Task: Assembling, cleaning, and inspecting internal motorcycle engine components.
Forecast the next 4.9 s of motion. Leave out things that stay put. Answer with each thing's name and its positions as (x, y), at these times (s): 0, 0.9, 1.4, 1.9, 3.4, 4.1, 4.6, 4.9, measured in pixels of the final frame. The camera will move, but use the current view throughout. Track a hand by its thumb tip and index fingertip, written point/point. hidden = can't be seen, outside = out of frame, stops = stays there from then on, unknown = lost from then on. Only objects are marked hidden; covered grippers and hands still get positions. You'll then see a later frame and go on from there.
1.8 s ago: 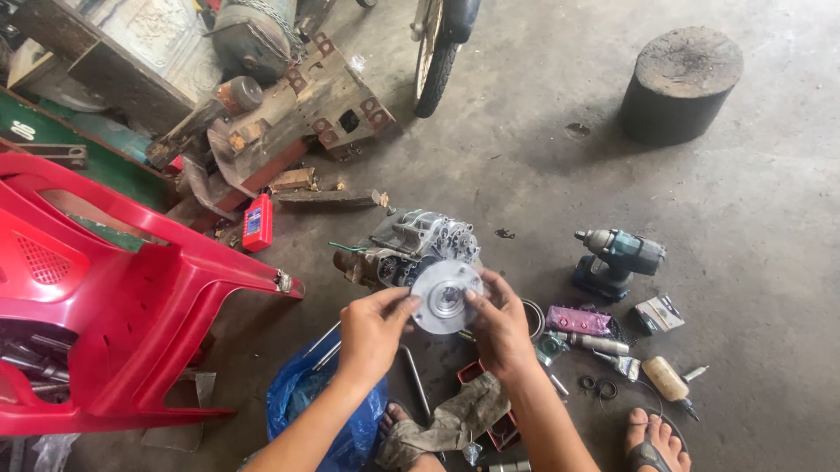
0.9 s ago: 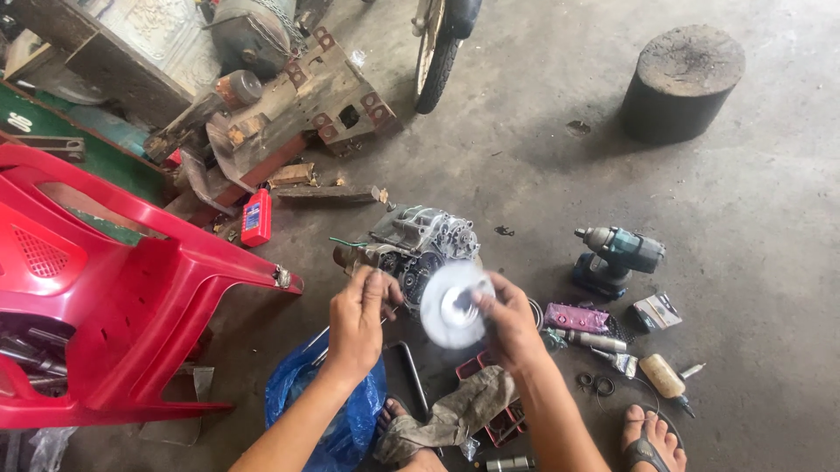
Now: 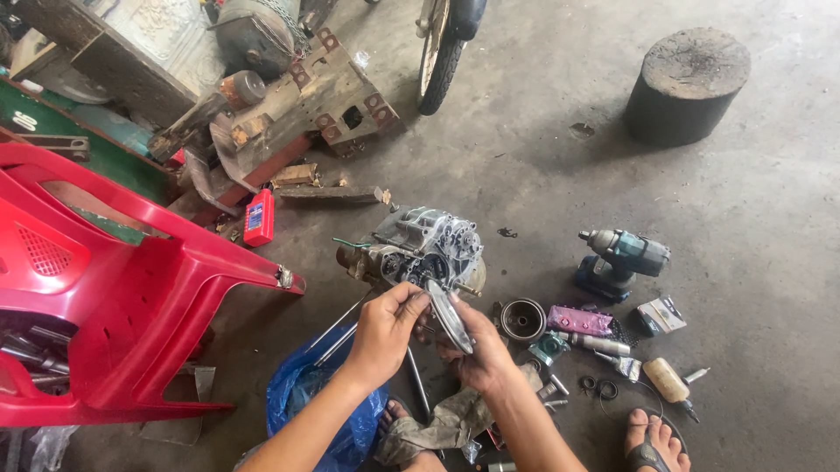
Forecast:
round silver metal plate: (449, 317) (437, 292) (444, 293) (404, 297) (442, 369) (427, 354) (409, 362) (423, 348)
dirty beige rag: (449, 422) (449, 422) (449, 422) (472, 401) (458, 346) (442, 393) (455, 336) (447, 354)
left hand: (428, 297)/(430, 307) (431, 302)/(426, 289) (464, 344)/(414, 245) (391, 309)/(412, 257) (429, 369)/(439, 362) (407, 347)/(432, 356) (381, 342)/(430, 340) (422, 322)/(440, 337)
right hand: (456, 293)/(432, 307) (462, 302)/(450, 302) (464, 303)/(445, 308) (429, 439)/(433, 406) (466, 324)/(475, 339) (446, 357)/(453, 357) (463, 351)/(464, 327) (444, 364)/(446, 341)

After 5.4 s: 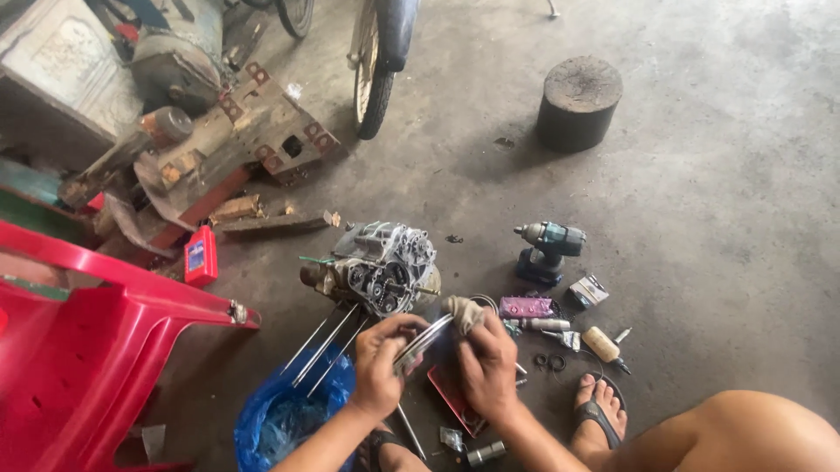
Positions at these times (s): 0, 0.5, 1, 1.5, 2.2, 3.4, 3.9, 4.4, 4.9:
round silver metal plate: (423, 341) (399, 344) (416, 346) (410, 334) (411, 341) (405, 314) (412, 316) (399, 319) (418, 309)
dirty beige rag: (462, 317) (459, 324) (474, 326) (461, 313) (452, 341) (448, 335) (463, 317) (442, 322) (446, 326)
left hand: (402, 339)/(430, 333) (361, 320)/(391, 317) (383, 320)/(403, 339) (357, 302)/(408, 305) (369, 299)/(399, 321) (361, 292)/(388, 295) (386, 284)/(403, 299) (369, 308)/(403, 281) (413, 320)/(432, 287)
right hand: (461, 342)/(451, 316) (456, 338)/(453, 314) (453, 346)/(459, 320) (453, 330)/(451, 309) (441, 359)/(446, 332) (421, 356)/(432, 323) (447, 331)/(453, 303) (434, 337)/(436, 315) (435, 353)/(431, 330)

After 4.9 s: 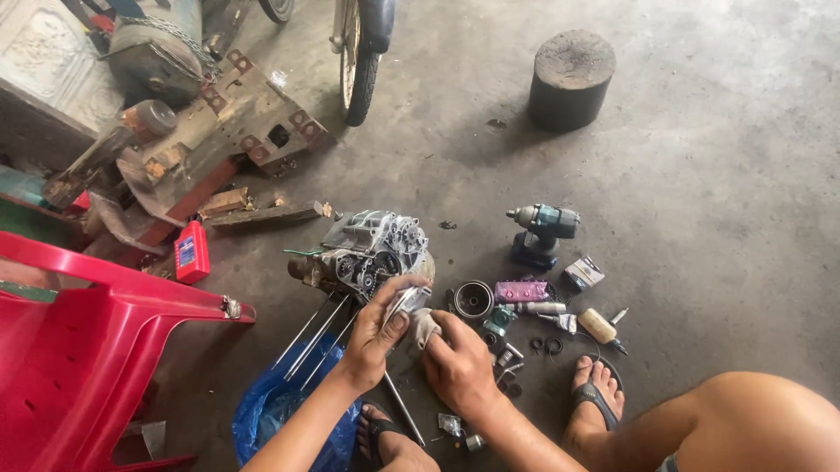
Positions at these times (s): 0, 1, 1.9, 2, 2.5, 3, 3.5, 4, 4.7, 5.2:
round silver metal plate: (406, 304) (387, 312) (426, 304) (430, 304) (415, 331) (395, 317) (407, 312) (412, 308) (422, 315) (442, 323)
dirty beige rag: (424, 326) (459, 349) (437, 378) (439, 377) (465, 309) (432, 408) (448, 426) stops
black rubber oil seal: (553, 346) (553, 346) (553, 346) (553, 346) (553, 346) (553, 346) (553, 346) (526, 327) (460, 279) (448, 326)
left hand: (400, 316)/(420, 280) (358, 304)/(400, 273) (424, 315)/(433, 283) (433, 314)/(436, 285) (386, 284)/(425, 289) (360, 276)/(405, 276) (371, 269)/(418, 272) (379, 265)/(423, 269) (388, 286)/(429, 276) (409, 296)/(437, 291)
right hand: (426, 347)/(420, 324) (434, 348)/(435, 334) (420, 328)/(424, 331) (419, 328)/(430, 335) (475, 305)/(479, 308) (416, 397)/(422, 384) (548, 347)/(561, 337) (541, 341)/(559, 335) (471, 285)/(469, 271) (464, 327)/(468, 309)

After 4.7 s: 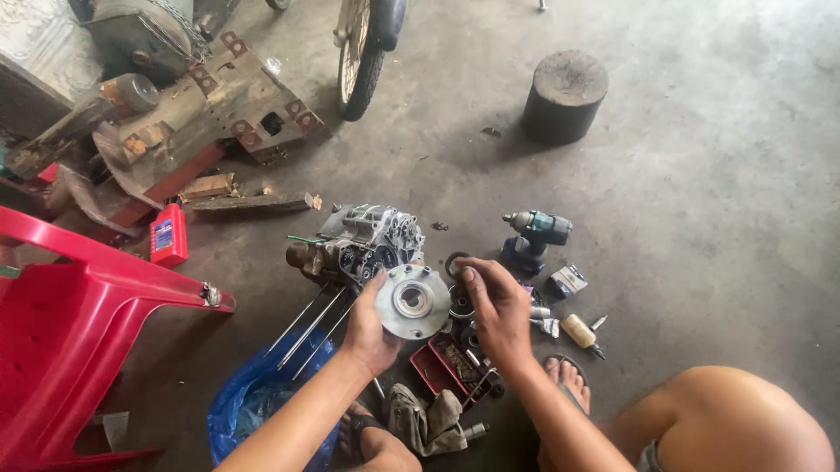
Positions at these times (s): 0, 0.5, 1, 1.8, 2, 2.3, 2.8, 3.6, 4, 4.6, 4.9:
round silver metal plate: (412, 302) (434, 309) (439, 305) (444, 304) (425, 299) (430, 304) (443, 309) (437, 309) stops
black rubber oil seal: (458, 265) (449, 309) hidden hidden hidden (454, 305) (444, 314) (440, 315) stops
left hand: (381, 272)/(421, 265) (404, 281)/(430, 278) (407, 286)/(431, 266) (417, 290)/(440, 269) (394, 280)/(415, 259) (398, 283)/(417, 264) (438, 312)/(438, 273) (434, 304)/(436, 292) (435, 302)/(435, 294) (428, 325)/(416, 294) (430, 322)/(419, 295)
right hand: (464, 273)/(463, 260) (457, 312)/(462, 295) (480, 325)/(463, 320) (477, 304)/(481, 300) (522, 269)/(522, 267) (462, 305)/(462, 284) (455, 313)/(449, 290) (451, 309)/(454, 305) (452, 308)/(457, 303) (439, 328)/(450, 304) (439, 327)/(451, 307)

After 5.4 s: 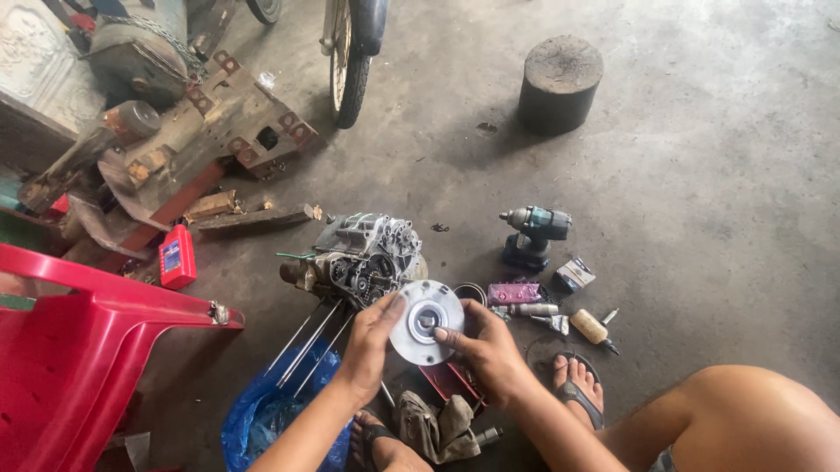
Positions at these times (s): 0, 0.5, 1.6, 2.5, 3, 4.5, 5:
round silver metal plate: (427, 321) (414, 327) (419, 339) (414, 331) (388, 313) (426, 313) (429, 382)
crumpled sealant tube: (555, 323) (555, 323) (555, 323) (555, 323) (555, 323) (558, 305) (528, 268)
left hand: (413, 308)/(426, 301) (369, 304)/(423, 278) (427, 359)/(436, 299) (410, 356)/(423, 295) (334, 287)/(390, 266) (424, 304)/(432, 275) (434, 361)/(439, 364)
right hand: (432, 335)/(438, 311) (416, 357)/(426, 329) (432, 339)/(429, 343) (433, 332)/(431, 336) (505, 360)/(509, 354) (554, 312)/(551, 332) (540, 284)/(532, 292)

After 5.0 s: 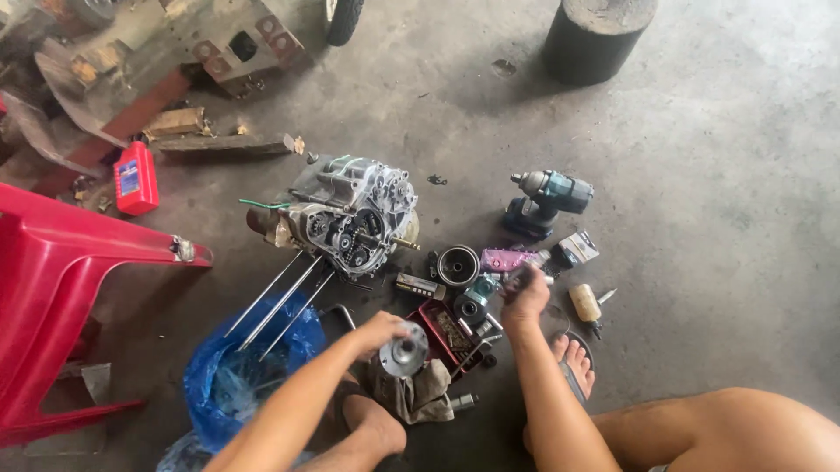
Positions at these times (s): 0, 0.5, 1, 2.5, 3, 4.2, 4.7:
round silver metal plate: (403, 349) (419, 357) (421, 348) hidden hidden hidden hidden
crumpled sealant tube: (532, 269) (478, 255) (485, 349) outside outside outside outside
left hand: (411, 330)/(416, 331) (417, 359)/(406, 335) (403, 369)/(401, 360) (456, 382)/(460, 373) (468, 402)/(464, 379) (463, 406)/(461, 384) (462, 403)/(457, 373)
right hand: (536, 265)/(525, 273) (499, 242)/(483, 249) (480, 231)/(450, 238) (506, 338)/(498, 298) (490, 367)/(501, 341) (485, 367)/(498, 338) (480, 375)/(490, 342)

